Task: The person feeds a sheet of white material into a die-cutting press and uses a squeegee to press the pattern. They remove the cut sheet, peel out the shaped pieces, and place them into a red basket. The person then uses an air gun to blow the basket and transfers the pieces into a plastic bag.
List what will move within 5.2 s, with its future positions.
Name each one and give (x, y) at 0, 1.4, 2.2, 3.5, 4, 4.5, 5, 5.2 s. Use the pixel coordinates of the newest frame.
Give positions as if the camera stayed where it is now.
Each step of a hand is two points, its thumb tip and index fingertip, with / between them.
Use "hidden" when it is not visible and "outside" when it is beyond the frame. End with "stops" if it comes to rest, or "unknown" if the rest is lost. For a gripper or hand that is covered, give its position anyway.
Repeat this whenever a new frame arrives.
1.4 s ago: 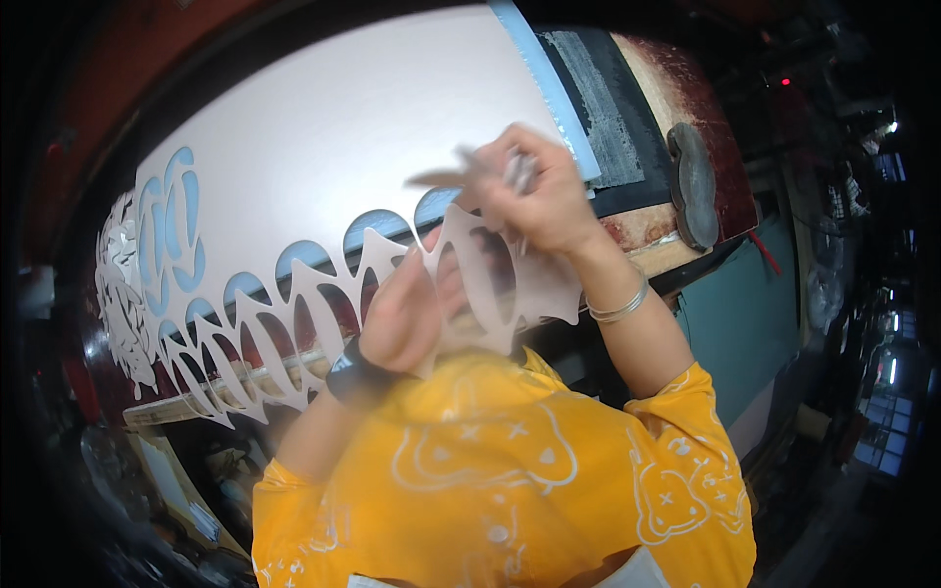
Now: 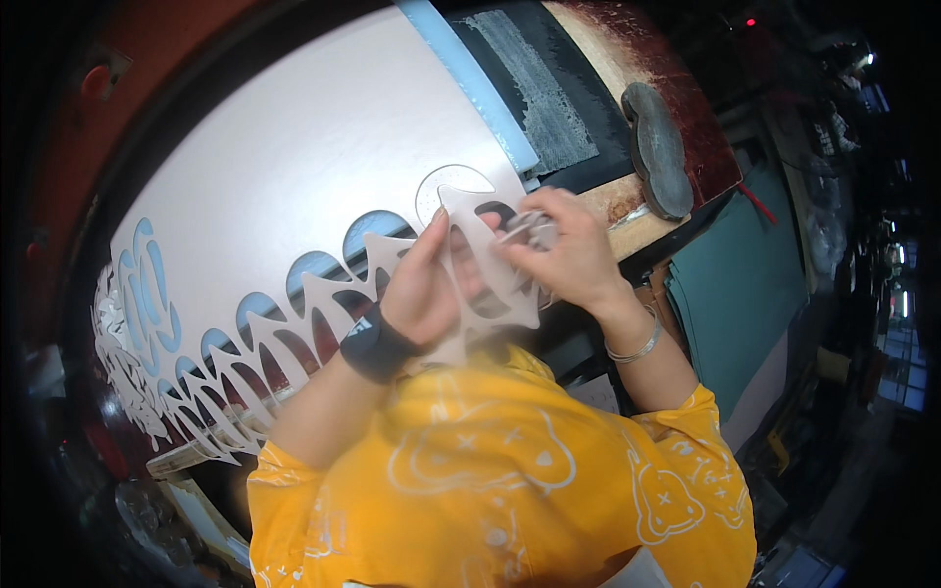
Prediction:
red perforated plastic basket: hidden (100, 437) (100, 437) (119, 427) (128, 411) (135, 450) stops
pile of white die-cut pieces: (125, 360) (135, 361) (190, 286) (123, 381) (125, 377) (128, 410) (134, 405) (132, 415)
white sheet with cut-outs: (324, 220) (80, 338) stops
left hand: (438, 214)/(489, 213) (187, 502)/(183, 485) (123, 481)/(136, 473) (131, 484)/(127, 474) (126, 430)/(122, 413) (128, 455)/(128, 441) stops
right hand: (516, 233)/(533, 198) (104, 297)/(110, 263) (133, 205)/(148, 177) (114, 392)/(97, 368) (114, 379)/(103, 343) (131, 464)/(117, 454) (122, 391)/(103, 357) (125, 415)/(108, 401)

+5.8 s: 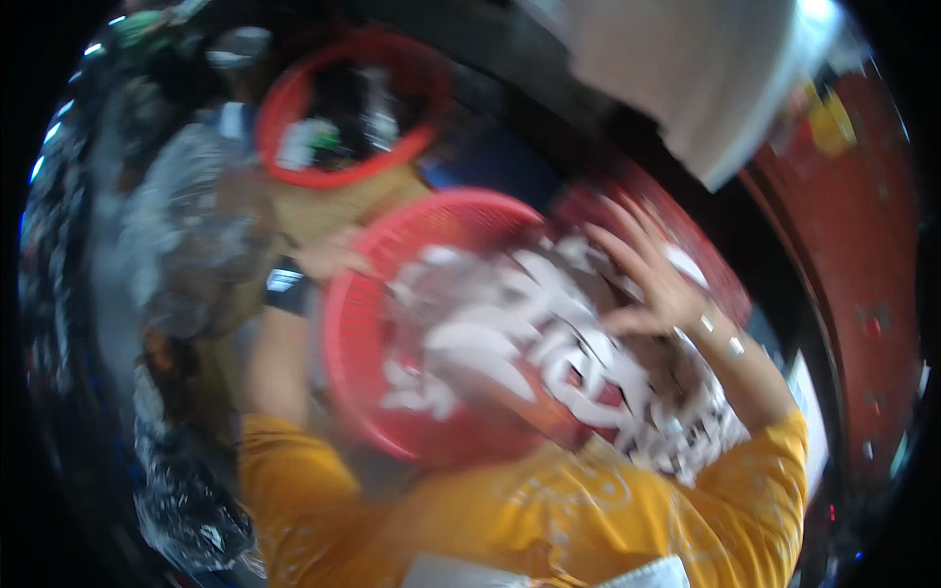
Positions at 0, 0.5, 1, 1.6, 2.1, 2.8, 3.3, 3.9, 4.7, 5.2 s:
red perforated plastic basket: (441, 326) (438, 347) (444, 354) (456, 362) (454, 365) (469, 374) (460, 386) (460, 380) (451, 375) (457, 389)
pile of white die-cut pieces: (537, 345) (499, 351) (558, 359) (524, 363) (537, 384) (574, 364) (571, 360) (562, 355) (653, 362) (656, 357)
left hand: (369, 274)/(387, 262) (388, 273)/(395, 262) (398, 274)/(401, 259) (411, 278)/(414, 266) (414, 280)/(418, 268) (434, 282)/(435, 274) (447, 276)/(446, 279) (431, 287)/(426, 276) (430, 278)/(424, 268) (413, 274)/(421, 261)
right hand: (602, 333)/(595, 233) (474, 383)/(431, 317) (647, 416)/(652, 348) (512, 389)/(499, 344) (637, 452)/(629, 380) (625, 421)/(625, 364) (602, 411)/(610, 359) (558, 391)/(546, 363) (717, 436)/(758, 370) (682, 429)/(727, 373)

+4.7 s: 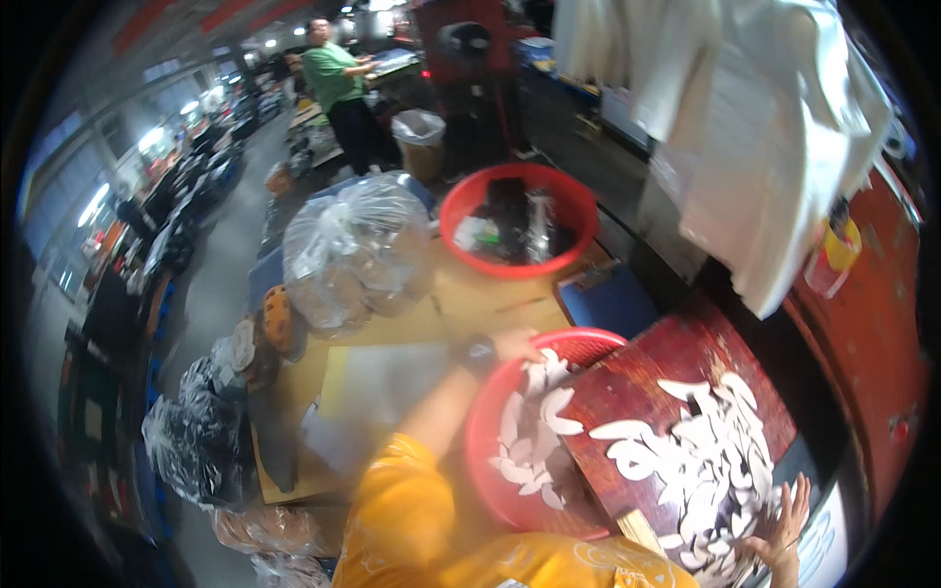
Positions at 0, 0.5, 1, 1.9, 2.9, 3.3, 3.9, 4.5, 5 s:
red perforated plastic basket: (535, 434) (520, 432) (526, 435) (548, 440) (553, 450) (534, 451) (512, 452) (527, 455) (541, 441)
pile of white die-cut pieces: (698, 470) (701, 460) (686, 443) (656, 444) (623, 448) (677, 471) (706, 480) (686, 468) (628, 448)
left hand: (545, 359)/(541, 354) (536, 349)/(543, 344) (538, 355)/(542, 354) (577, 351)/(565, 356) (558, 366)/(552, 368) (536, 368)/(541, 371) (511, 365)/(520, 368) (551, 353)/(553, 361) (566, 346)/(563, 355)
right hand: (739, 544)/(789, 483) (710, 531)/(761, 483) (754, 431)/(772, 389) (665, 396)/(701, 359) (590, 397)/(616, 370) (517, 451)/(526, 397) (521, 504)/(537, 448) (691, 511)/(711, 448) (627, 472)/(631, 405)

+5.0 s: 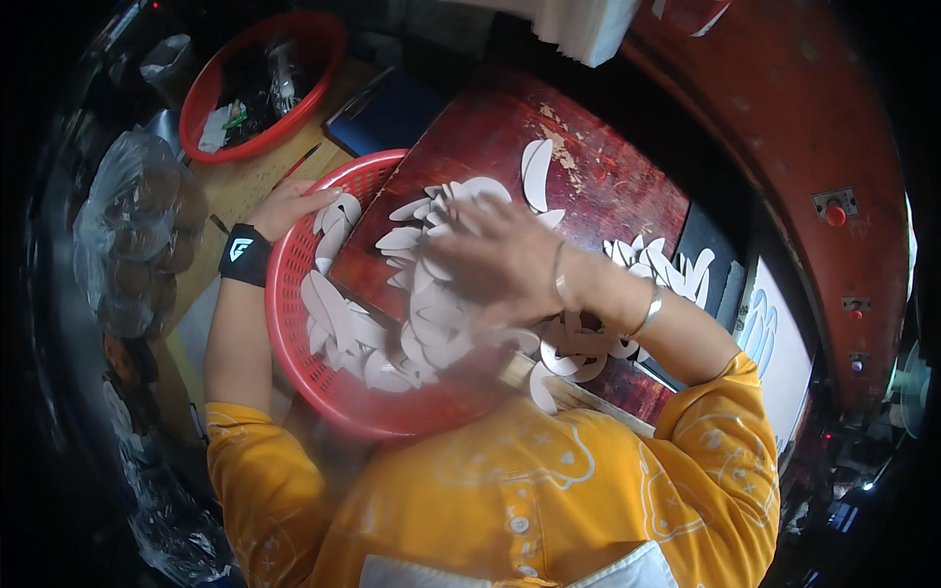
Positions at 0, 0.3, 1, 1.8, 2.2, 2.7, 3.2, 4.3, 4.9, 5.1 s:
red perforated plastic basket: (368, 316) (364, 311) (360, 341) (384, 333) (371, 335) (373, 343) (348, 335) (311, 340) (278, 258) (273, 267)
pile of white die-cut pieces: (463, 287) (452, 289) (509, 325) (441, 326) (434, 330) (408, 334) (339, 352) (295, 353) (271, 262) (263, 265)
left hand: (336, 193)/(344, 203) (334, 196)/(341, 207) (288, 230)/(304, 232) (334, 223)/(343, 228) (294, 250)/(311, 247) (294, 249)/(308, 249) (288, 235)/(303, 237) (213, 320)/(221, 309) (194, 275)/(187, 264) (194, 300)/(184, 291)
right hand: (479, 316)/(441, 231) (485, 273)/(468, 185) (620, 304)/(634, 239) (471, 332)/(437, 262) (412, 378)/(370, 331) (516, 309)/(507, 225) (371, 403)/(311, 368) (466, 330)/(465, 300) unknown

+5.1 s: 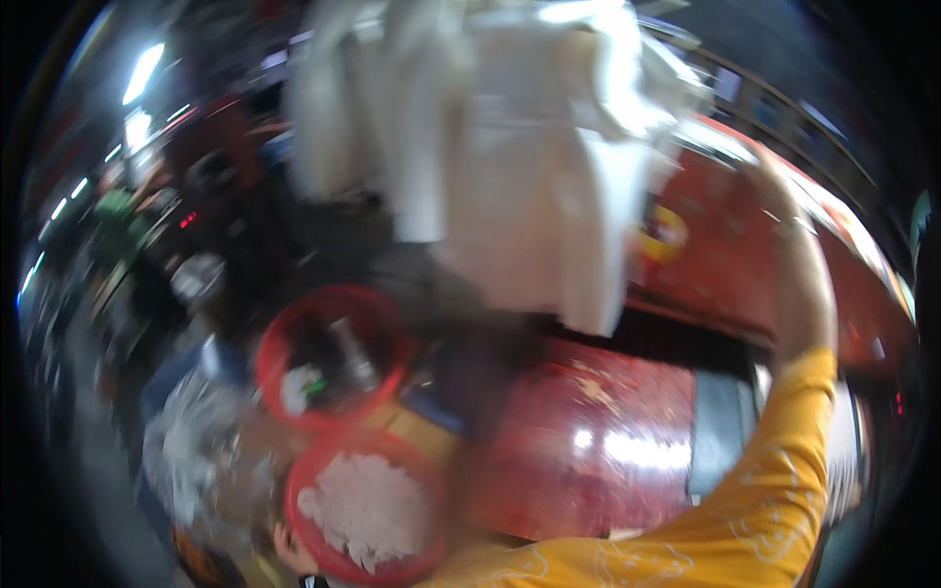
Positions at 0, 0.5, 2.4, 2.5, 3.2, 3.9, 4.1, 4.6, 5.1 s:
red perforated plastic basket: (368, 507) (374, 505) (368, 509) (372, 508) (344, 512) (350, 529) stops
green air gun with hose: hidden hidden (467, 435) (473, 448) (445, 467) (440, 478) (392, 431) (307, 522) (299, 485)
pile of white die-cut pieces: (365, 507) (371, 507) (368, 507) (368, 507) (321, 506) (332, 526) (306, 532) stops
left hand: (292, 531)/(278, 521) (357, 520)/(337, 503) (319, 544)/(310, 536) (321, 543)/(315, 536) (315, 576)/(303, 564) (319, 584)/(306, 572) (296, 572)/(272, 560) (325, 530)/(313, 514) (327, 535)/(327, 524)
right hand: (744, 166)/(742, 148) (751, 179)/(758, 161) (437, 439)/(437, 425) (441, 445)/(441, 432) (423, 470)/(414, 446) (424, 478)/(420, 465) (379, 451)/(370, 431) (290, 517)/(281, 505) (291, 503)/(288, 496)

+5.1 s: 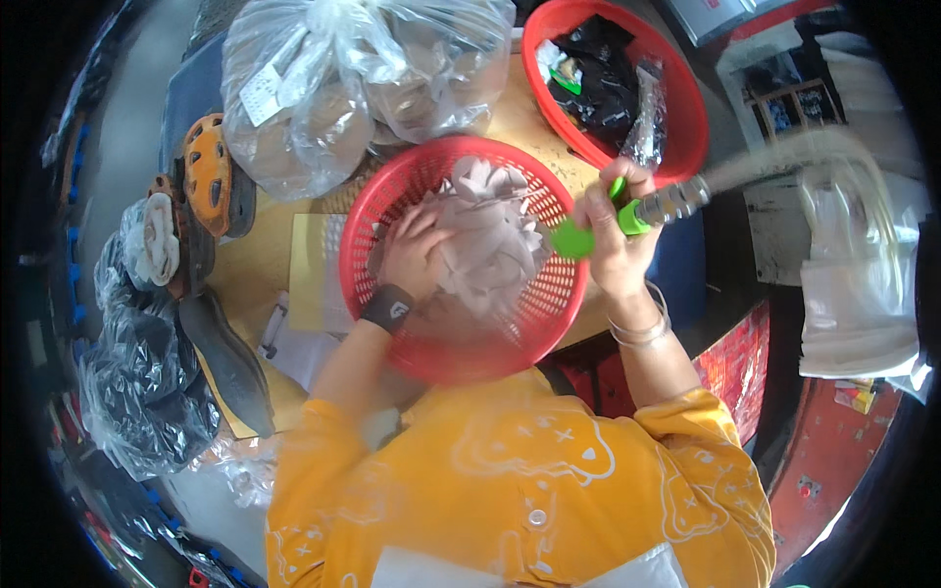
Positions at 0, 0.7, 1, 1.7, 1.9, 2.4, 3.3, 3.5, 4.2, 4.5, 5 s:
red perforated plastic basket: (463, 259) (465, 259) (466, 244) (471, 258) (471, 260) (471, 260) (471, 260) (474, 258) (493, 246) (495, 271) (505, 275)
green air gun with hose: (610, 225) (590, 292) (596, 296) (592, 290) (636, 269) (586, 282) (651, 272) (597, 289) (618, 299) (646, 278) (598, 318)
pile of white die-cut pieces: (468, 243) (461, 252) (454, 233) (462, 262) (475, 261) (475, 261) (475, 261) (473, 260) (486, 224) (477, 259) (477, 259)
left hand: (437, 245)/(449, 232) (339, 244)/(348, 233) (322, 270)/(330, 258) (345, 246)/(352, 238) (382, 234)/(358, 205) (465, 255)/(462, 221) (363, 250)/(358, 230) (343, 245)/(357, 237) (336, 253)/(345, 239) (374, 233)/(356, 210) (460, 251)/(462, 215)
right hand: (548, 224)/(560, 215) (572, 287)/(569, 259) (578, 295)/(578, 278) (573, 280)/(578, 265) (615, 267)/(630, 233) (566, 227)/(579, 177) (621, 258)/(636, 229) (583, 285)/(591, 264) (602, 294)/(606, 273) (635, 266)/(660, 229) (562, 287)/(565, 253)

